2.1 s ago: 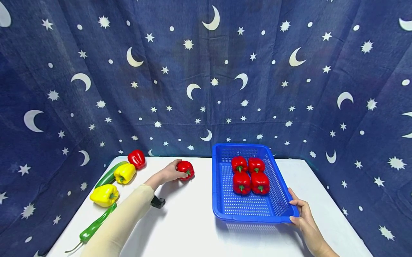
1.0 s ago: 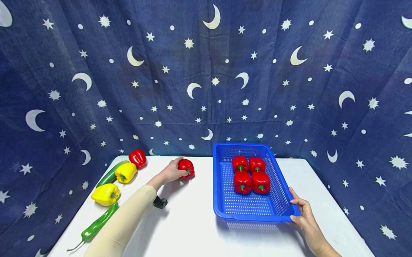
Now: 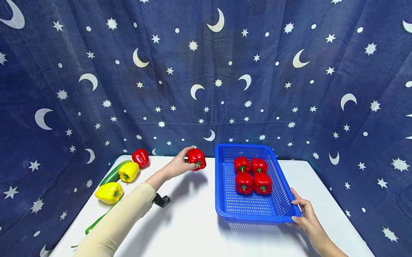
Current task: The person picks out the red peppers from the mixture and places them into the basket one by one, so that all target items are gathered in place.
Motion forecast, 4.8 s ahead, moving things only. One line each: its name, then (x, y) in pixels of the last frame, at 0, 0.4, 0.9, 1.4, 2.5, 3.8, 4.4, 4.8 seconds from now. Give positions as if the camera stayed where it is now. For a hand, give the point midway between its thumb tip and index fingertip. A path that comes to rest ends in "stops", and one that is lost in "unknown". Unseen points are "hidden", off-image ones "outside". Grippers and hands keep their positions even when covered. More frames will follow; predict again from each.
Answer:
red bell pepper: (196, 159) (206, 162) (219, 168) (233, 176) (253, 190) (268, 202) (268, 202) (270, 204)
left hand: (197, 157) (207, 160) (221, 166) (235, 174) (255, 189) (270, 201) (269, 201) (271, 204)

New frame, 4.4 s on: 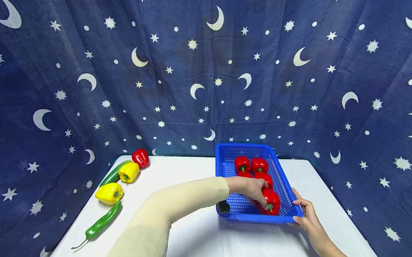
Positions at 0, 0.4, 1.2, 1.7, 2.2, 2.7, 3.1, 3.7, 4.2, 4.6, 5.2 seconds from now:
left hand: (270, 201) (272, 204) (275, 204) (274, 204) (269, 197) (270, 192) (270, 182) (253, 168) (229, 159) (211, 155) (178, 154)

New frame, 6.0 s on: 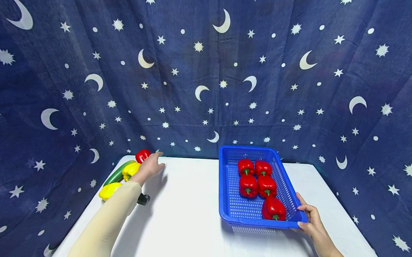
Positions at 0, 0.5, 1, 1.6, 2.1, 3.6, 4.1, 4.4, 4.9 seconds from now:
red bell pepper: (144, 158) (144, 158) (146, 156) (146, 156) (146, 157) (169, 162) (180, 169) stops
left hand: (163, 160) (156, 159) (148, 156) (146, 158) (146, 157) (170, 163) (182, 169) stops

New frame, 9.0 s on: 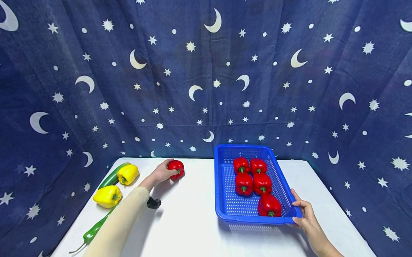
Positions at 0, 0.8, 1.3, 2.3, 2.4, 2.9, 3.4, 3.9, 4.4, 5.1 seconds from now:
red bell pepper: (176, 170) (173, 168) (177, 164) (192, 164) (194, 165) (207, 169) (220, 177) (236, 186) (246, 192) (247, 199)
left hand: (175, 166) (174, 164) (178, 161) (193, 161) (196, 162) (209, 167) (223, 175) (239, 184) (248, 192) (247, 196)

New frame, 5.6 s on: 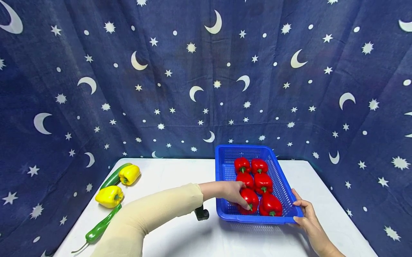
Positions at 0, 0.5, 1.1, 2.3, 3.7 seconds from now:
left hand: (249, 199) (251, 205) (250, 207) (249, 204) (211, 183)

